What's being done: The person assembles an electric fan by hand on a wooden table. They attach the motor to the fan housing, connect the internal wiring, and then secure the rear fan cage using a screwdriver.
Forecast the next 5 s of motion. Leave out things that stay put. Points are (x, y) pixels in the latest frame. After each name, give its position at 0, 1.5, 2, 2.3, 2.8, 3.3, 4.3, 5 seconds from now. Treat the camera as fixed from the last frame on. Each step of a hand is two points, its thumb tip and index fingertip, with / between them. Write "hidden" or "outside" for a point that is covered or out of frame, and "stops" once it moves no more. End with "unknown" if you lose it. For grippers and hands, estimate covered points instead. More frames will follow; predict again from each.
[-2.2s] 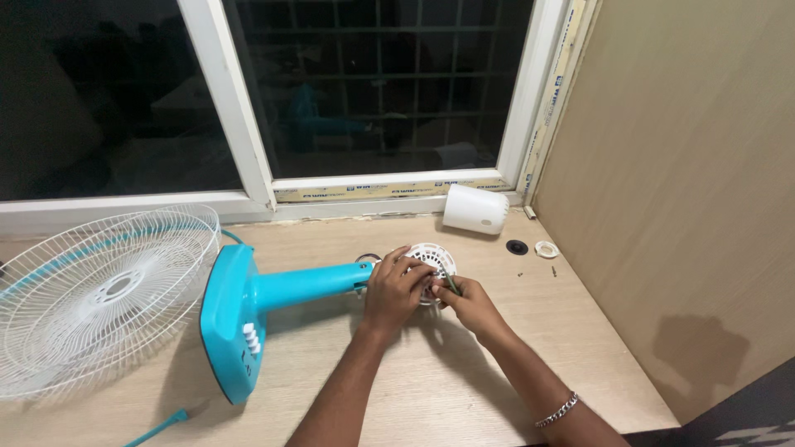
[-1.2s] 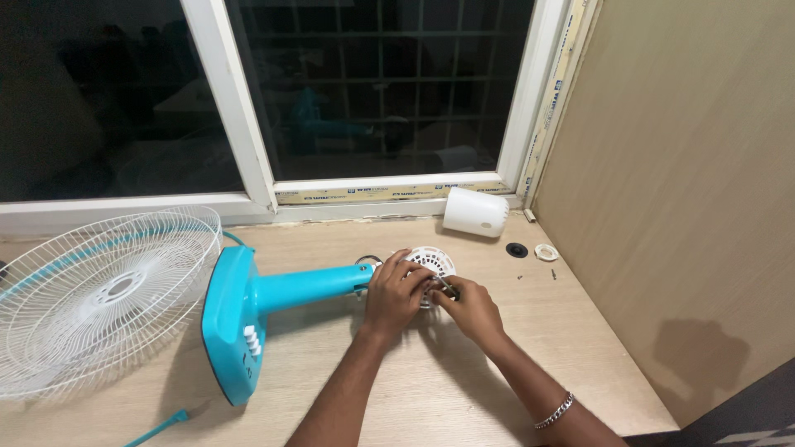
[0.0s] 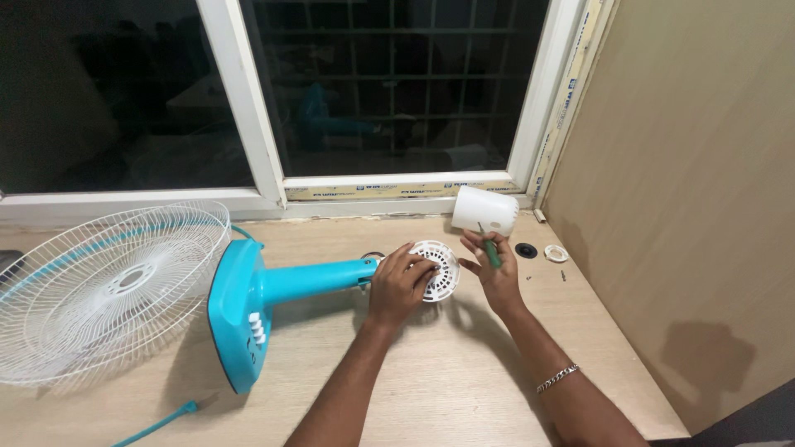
green-handled screwdriver: (489, 250) (483, 281) (470, 278) (462, 283) (460, 283) (447, 285) stops
left hand: (434, 272)/(431, 265) (416, 313)/(403, 255) stops
right hand: (483, 252)/(481, 242) (469, 273)/(467, 263) (458, 284)/(466, 272) (452, 288)/(463, 277) (448, 289)/(459, 276) (439, 291)/(452, 270) (444, 296)/(444, 282) (441, 299)/(441, 287)

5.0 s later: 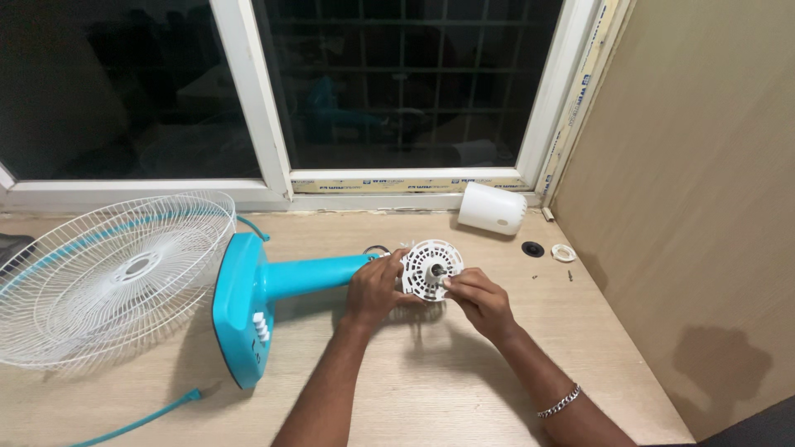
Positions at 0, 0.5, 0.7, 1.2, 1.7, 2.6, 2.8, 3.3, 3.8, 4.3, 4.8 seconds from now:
green-handled screwdriver: (447, 284) (449, 288) (447, 282) (446, 290) (451, 283) (446, 282) (448, 284) (445, 283) (455, 284) (551, 255) (540, 268)
right hand: (446, 296)/(447, 284) (446, 296)/(449, 281) (450, 294)/(447, 279) (443, 298)/(445, 284) (450, 290)/(453, 278) (450, 293)/(446, 284) (448, 290)/(448, 280) (447, 295)/(444, 285) (455, 286)/(464, 273) (532, 258)/(543, 252) (533, 277)/(537, 278)

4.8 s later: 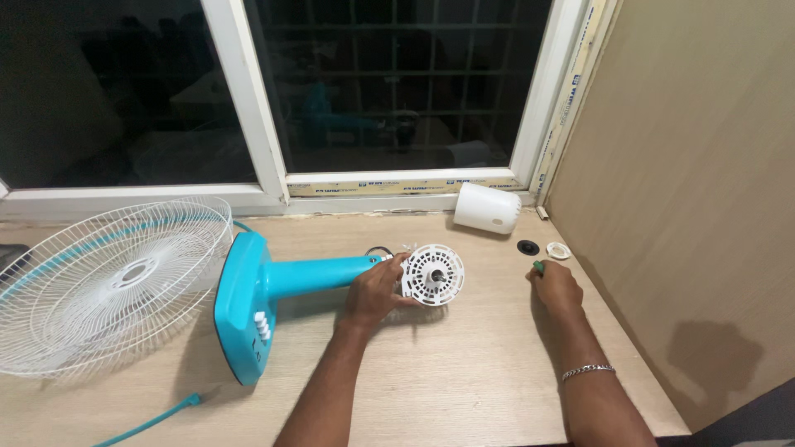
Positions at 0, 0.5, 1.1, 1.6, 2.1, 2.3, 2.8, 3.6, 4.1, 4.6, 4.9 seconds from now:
green-handled screwdriver: (538, 267) (524, 255) (452, 287) (451, 282) (445, 287) stops
right hand: (531, 277)/(535, 277) (507, 255)/(510, 252) (432, 295)/(431, 283) (431, 288)/(432, 275) (429, 288)/(429, 279) (429, 288)/(432, 281) (428, 287)/(428, 280) (432, 290)/(434, 282) (437, 292)/(435, 283) (436, 293)/(429, 282) (436, 287)/(430, 276)

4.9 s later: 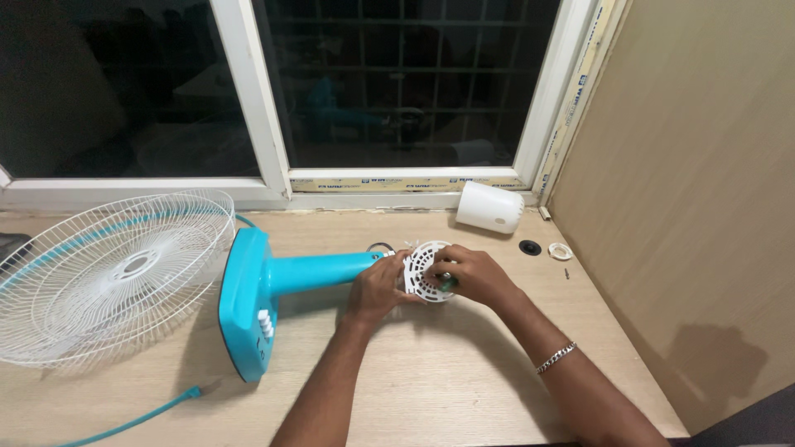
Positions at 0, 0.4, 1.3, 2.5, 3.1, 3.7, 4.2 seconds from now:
green-handled screwdriver: (446, 281) (454, 275) (457, 275) (467, 284) (469, 282) (506, 259) (456, 254)
left hand: (424, 301)/(408, 249) (430, 305)/(417, 254) (426, 303)/(428, 274) (421, 285)/(419, 252) (402, 288)/(407, 265) stops
right hand: (436, 283)/(431, 271) (445, 275)/(442, 264) (442, 272)/(441, 265) (446, 281)/(447, 270) (449, 285)/(449, 269) (519, 252)/(509, 248) (449, 260)/(446, 253)

